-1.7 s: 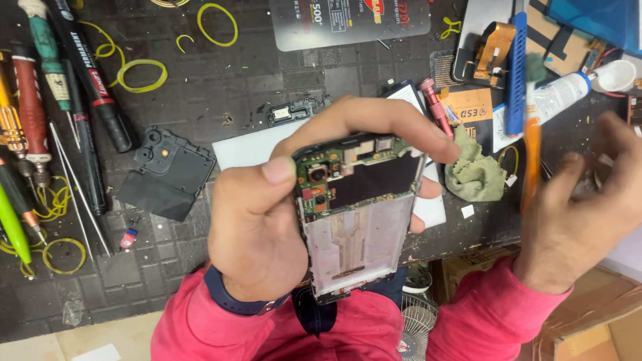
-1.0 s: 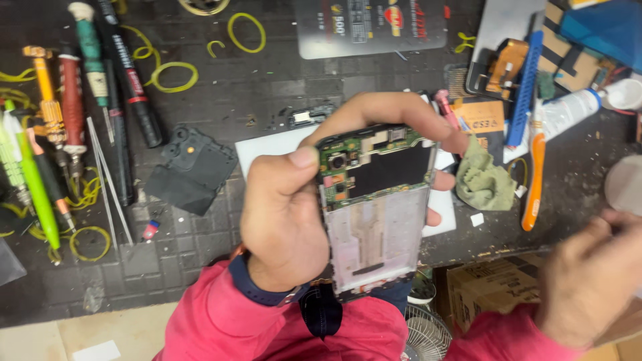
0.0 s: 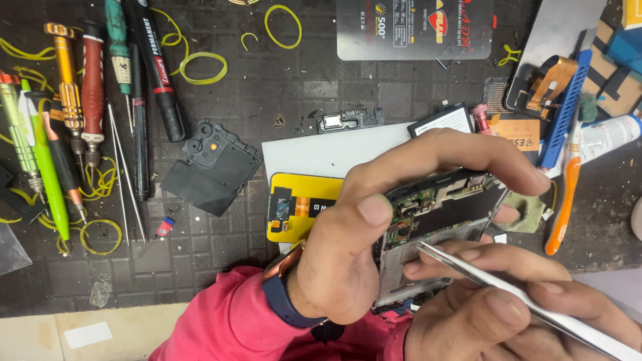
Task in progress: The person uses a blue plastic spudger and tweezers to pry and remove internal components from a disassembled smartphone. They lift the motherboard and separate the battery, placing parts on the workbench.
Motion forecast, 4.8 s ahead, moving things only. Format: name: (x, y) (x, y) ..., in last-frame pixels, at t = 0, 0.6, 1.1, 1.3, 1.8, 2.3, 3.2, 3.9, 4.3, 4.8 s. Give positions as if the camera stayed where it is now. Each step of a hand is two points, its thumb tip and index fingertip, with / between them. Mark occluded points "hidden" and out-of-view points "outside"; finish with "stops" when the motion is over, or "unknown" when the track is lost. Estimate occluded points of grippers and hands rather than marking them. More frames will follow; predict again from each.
disassembled smartphone frame with motherboard: (433, 236) (439, 233) (439, 234) (440, 233) (439, 230) (453, 240) (441, 256) (414, 237) (409, 239) (423, 238)
silver metal tweezers: (527, 301) (529, 304) (530, 305) (530, 305) (527, 306) (577, 332) hidden hidden outside hidden
blue plastic blade tool: (566, 110) (566, 110) (566, 110) (566, 110) (566, 110) (566, 110) (592, 116) (580, 170) (579, 191) (577, 245)
left hand: (352, 205)/(481, 200) (364, 211)/(495, 207) (373, 217)/(503, 205) (373, 215)/(493, 207) (365, 213)/(503, 201) (398, 195)/(509, 188) (399, 186)/(491, 147) (327, 161)/(452, 115) (307, 149)/(445, 100) (348, 152)/(463, 131)
right hand: (513, 302)/(483, 265) (499, 299)/(473, 259) (518, 294)/(490, 260) (499, 304)/(485, 260) (505, 300)/(487, 269) outside/(593, 252) (565, 180)/(587, 177) outside outside outside

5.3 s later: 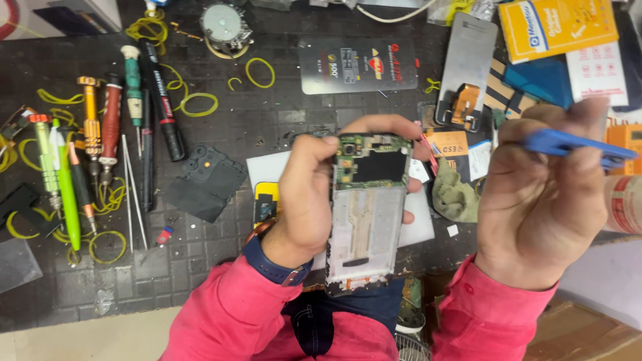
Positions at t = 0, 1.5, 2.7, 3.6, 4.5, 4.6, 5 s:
disassembled smartphone frame with motherboard: (367, 211) (346, 195) (336, 192) (333, 191) stops
blue plastic blade tool: (577, 146) (451, 188) (412, 222) (413, 228) (390, 216) (386, 214) (385, 214)
left hand: (329, 134)/(411, 129) (302, 137)/(387, 128) (302, 157)/(389, 170) (300, 169)/(383, 177) (298, 161)/(385, 174) stops
right hand: (573, 165)/(565, 134) (386, 196)/(442, 171) (379, 224)/(441, 210) (396, 234)/(415, 224) (377, 221)/(400, 212) (373, 214)/(399, 208) (377, 226)/(395, 211)

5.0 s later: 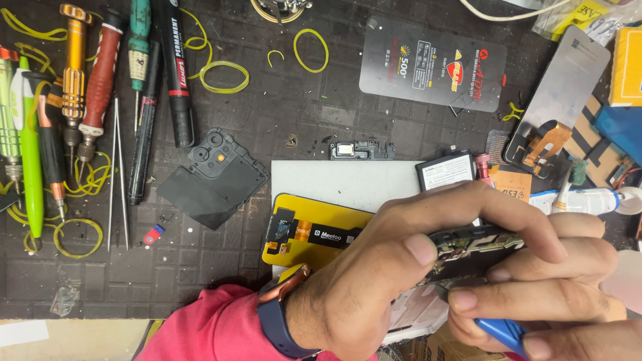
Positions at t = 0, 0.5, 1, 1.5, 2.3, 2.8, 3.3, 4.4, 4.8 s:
disassembled smartphone frame with motherboard: (436, 281) (437, 280) (437, 278) (440, 279) (442, 276) (446, 275) (378, 247) (275, 226) (282, 247)
blue plastic blade tool: (507, 335) (507, 333) (506, 329) (511, 332) (512, 329) (519, 327) outside outside outside
yellow-backed replacement screen: (319, 233) (319, 233) (319, 233) (319, 233) (319, 233) (319, 233) hidden (374, 303) (365, 325)
left hand: (409, 242)/(500, 272) (410, 257)/(498, 278) (418, 242)/(503, 269) (417, 235)/(501, 267) (415, 238)/(504, 267) (409, 240)/(494, 254) (219, 197)/(358, 169) (78, 205)/(133, 124) (82, 235)/(150, 152)
right hand: (444, 301)/(476, 294) (439, 296)/(472, 294) (435, 294)/(474, 292) (441, 300)/(480, 295) (431, 291)/(476, 292) (447, 302)/(489, 294) (574, 169)/(585, 173) (340, 318)/(377, 255) (349, 313)/(373, 233)

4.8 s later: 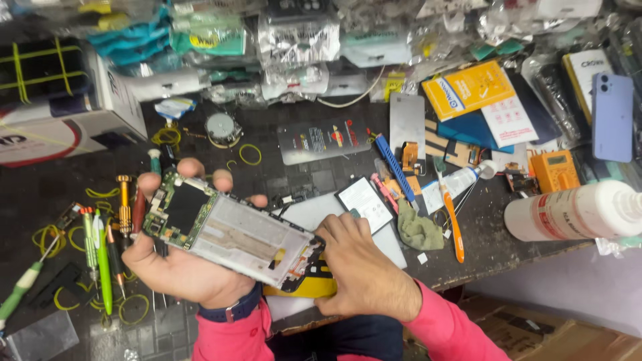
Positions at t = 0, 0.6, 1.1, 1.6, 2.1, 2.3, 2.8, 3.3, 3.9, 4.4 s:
disassembled smartphone frame with motherboard: (233, 233) (232, 221) (246, 215) (253, 212) (255, 221) (270, 217) (294, 259) (311, 257) (329, 275) (333, 274)
yellow-backed replacement screen: (309, 281) (480, 122) (484, 81) (479, 84) (482, 93) stops
phone battery with white label: (365, 205) (365, 205) (365, 205) (365, 205) (365, 205) (357, 198) (355, 201) (371, 194) (336, 153) (323, 150)
left hand: (138, 238)/(160, 195) (139, 228)/(157, 187) (149, 216)/(181, 175) (160, 206)/(194, 159) (164, 214)/(201, 163) (179, 209)/(222, 154) (223, 261)/(240, 205) (257, 271)/(263, 219) (320, 298)/(273, 242) (322, 306)/(292, 241)
right hand: (321, 300)/(315, 236) (462, 143)/(492, 133) (469, 79)/(516, 97) (489, 71)/(506, 81) (350, 224)/(376, 171) (347, 219)/(372, 175) (350, 219)/(376, 182) (359, 210)/(387, 175) (330, 171)/(357, 133) (316, 169)/(348, 127)

